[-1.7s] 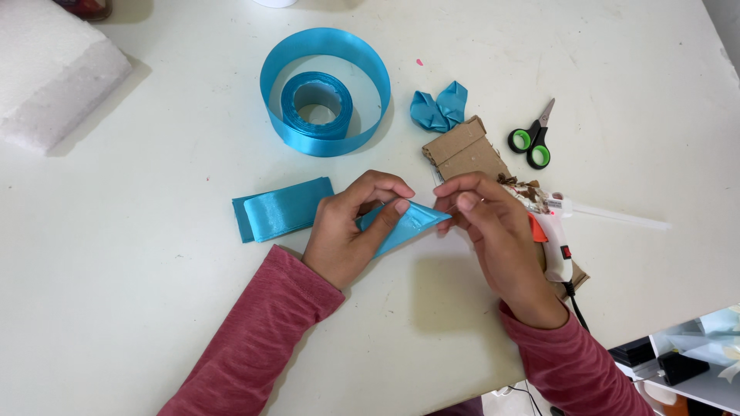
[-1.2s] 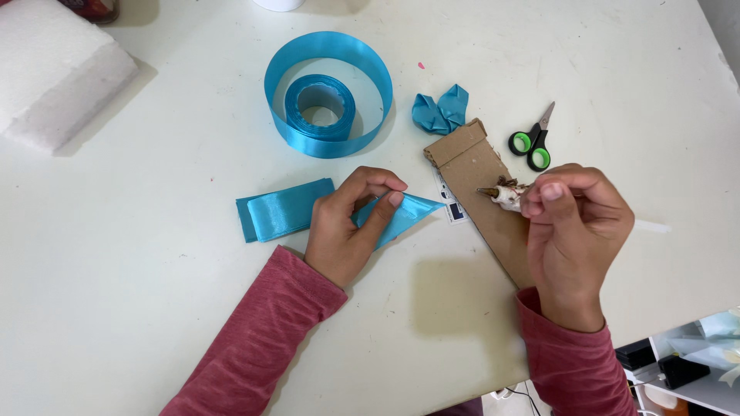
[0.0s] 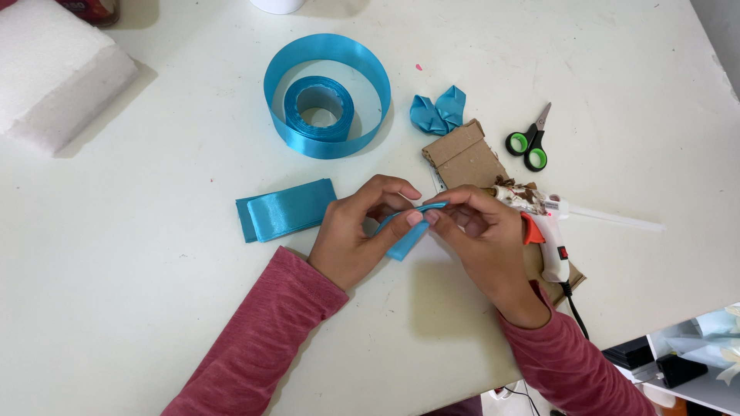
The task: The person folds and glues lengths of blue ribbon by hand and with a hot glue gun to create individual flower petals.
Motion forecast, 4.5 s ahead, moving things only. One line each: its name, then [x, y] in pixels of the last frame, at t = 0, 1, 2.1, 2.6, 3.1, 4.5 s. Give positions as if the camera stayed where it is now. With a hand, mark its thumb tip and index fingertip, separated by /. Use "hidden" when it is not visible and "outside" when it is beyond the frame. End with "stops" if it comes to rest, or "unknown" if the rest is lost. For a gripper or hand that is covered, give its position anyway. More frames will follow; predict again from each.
blue ribbon piece (petal): [410, 232] [402, 248] stops
white hot glue gun: [543, 220] [543, 220] [526, 224] [521, 224] [520, 223] [515, 227]
left hand: [417, 211]/[417, 198] [412, 213]/[412, 211] [413, 221]/[412, 219] stops
right hand: [427, 215]/[432, 203] [570, 250]/[578, 244] [503, 253]/[548, 282] [499, 250]/[538, 277] [499, 250]/[534, 277] [494, 258]/[530, 276]

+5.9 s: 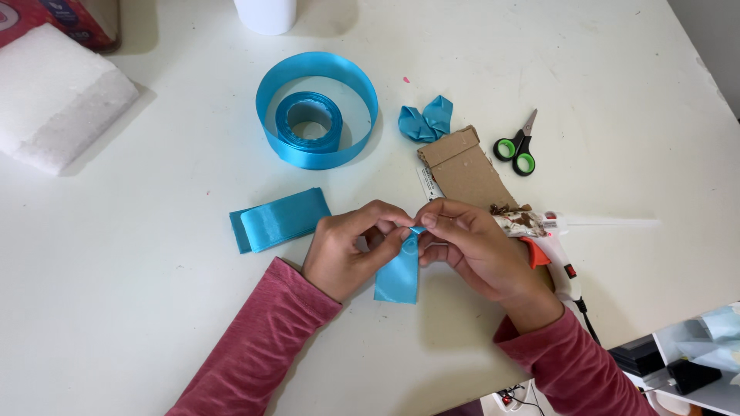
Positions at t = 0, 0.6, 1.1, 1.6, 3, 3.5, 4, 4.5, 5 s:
right hand: [426, 218]/[414, 222] [423, 222]/[415, 221] [420, 231]/[416, 225] [417, 233]/[416, 226] [408, 243]/[408, 218] [407, 244]/[412, 215] [431, 227]/[430, 211] [639, 182]/[590, 189] [438, 235]/[427, 234]

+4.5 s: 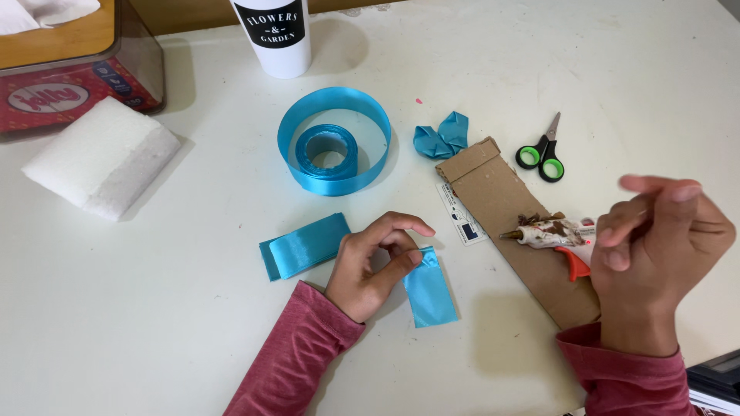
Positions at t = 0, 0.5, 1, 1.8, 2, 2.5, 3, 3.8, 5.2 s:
blue ribbon piece (petal): [429, 289] [430, 291] [424, 289] [429, 235] [435, 239] [431, 232] stops
left hand: [418, 252]/[429, 232] [416, 254]/[430, 233] [429, 259]/[437, 239] [421, 244]/[422, 236] [426, 248]/[426, 242] [423, 241]/[421, 240] [417, 235]/[419, 236] [412, 235]/[418, 232] [410, 228]/[407, 226]
right hand: [676, 181]/[620, 194] [458, 254]/[446, 253] [518, 220]/[505, 212] [462, 249]/[463, 237] [460, 249]/[459, 244] [467, 238]/[466, 237] [472, 230]/[470, 232] [467, 237]/[469, 236] outside

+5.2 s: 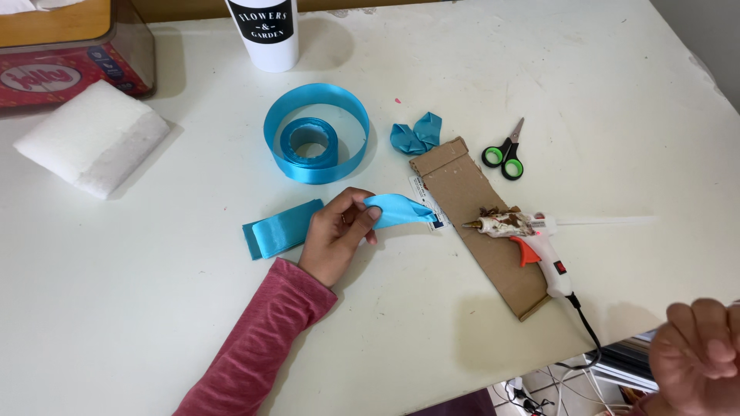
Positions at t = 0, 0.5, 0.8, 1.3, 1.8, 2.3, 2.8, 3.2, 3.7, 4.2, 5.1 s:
blue ribbon piece (petal): [400, 210] [395, 215] [399, 213] [393, 229] [400, 248] [398, 254] [398, 257] [398, 257] [398, 257] [399, 254] [403, 246]
white hot glue gun: [533, 235] [533, 235] [533, 235] [525, 233] [558, 227] [489, 225] [486, 226] [486, 226] [486, 225] [525, 224] [513, 236]
left hand: [378, 210]/[377, 209] [371, 213]/[375, 209] [378, 211]/[377, 207] [373, 215]/[375, 216] [390, 226]/[396, 220] [390, 229]/[395, 225] [393, 232]/[396, 227] [393, 233]/[396, 227] [393, 233]/[396, 229] [392, 232]/[396, 225] [383, 225]/[391, 219]
right hand: [716, 341]/[702, 320] [489, 270]/[467, 271] unknown

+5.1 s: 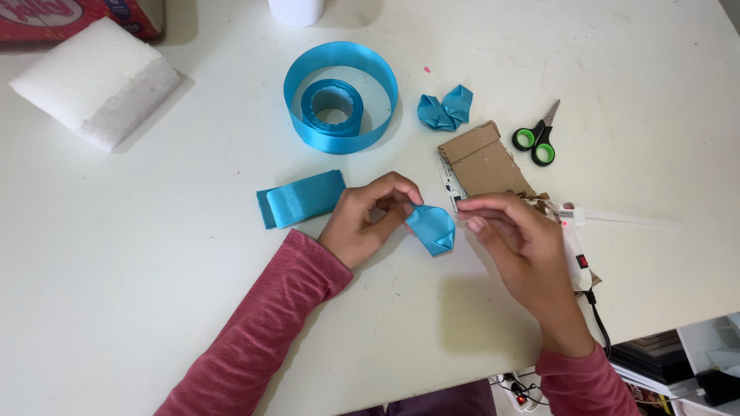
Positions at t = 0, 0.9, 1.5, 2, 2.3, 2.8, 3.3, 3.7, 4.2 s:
left hand: [412, 204]/[423, 197] [423, 209]/[428, 202] [426, 214]/[428, 201] [425, 215]/[429, 206] [424, 217]/[429, 207] [423, 216]/[430, 206] [426, 217]/[428, 196] [425, 219]/[426, 195] [419, 212]/[422, 201]
right hand: [476, 224]/[467, 210] [438, 217]/[433, 206] [435, 215]/[435, 203] [425, 224]/[430, 196] [428, 223]/[429, 196] [426, 229]/[425, 197] [432, 218]/[436, 193] [434, 215]/[442, 192] [437, 217]/[444, 200]

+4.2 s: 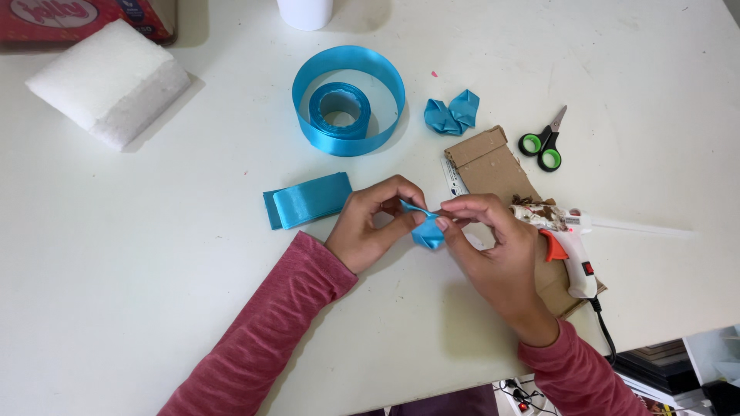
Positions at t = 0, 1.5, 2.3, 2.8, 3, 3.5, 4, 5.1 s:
blue ribbon piece (petal): [427, 229] [417, 214] [421, 226] stops
white hot glue gun: [564, 231] [574, 238] [550, 227] [537, 227] stops
left hand: [425, 214]/[428, 203] [428, 222]/[429, 212] [430, 227]/[432, 220] [429, 226]/[432, 216] [429, 226]/[433, 216] [429, 224]/[432, 216] [429, 226]/[421, 211] [431, 228]/[421, 211]
right hand: [443, 220]/[450, 203] [557, 266]/[600, 247] [513, 256]/[550, 239] [510, 255]/[537, 261] [510, 253]/[538, 265] [510, 254]/[538, 267] [501, 257]/[526, 253] [509, 255]/[537, 270]

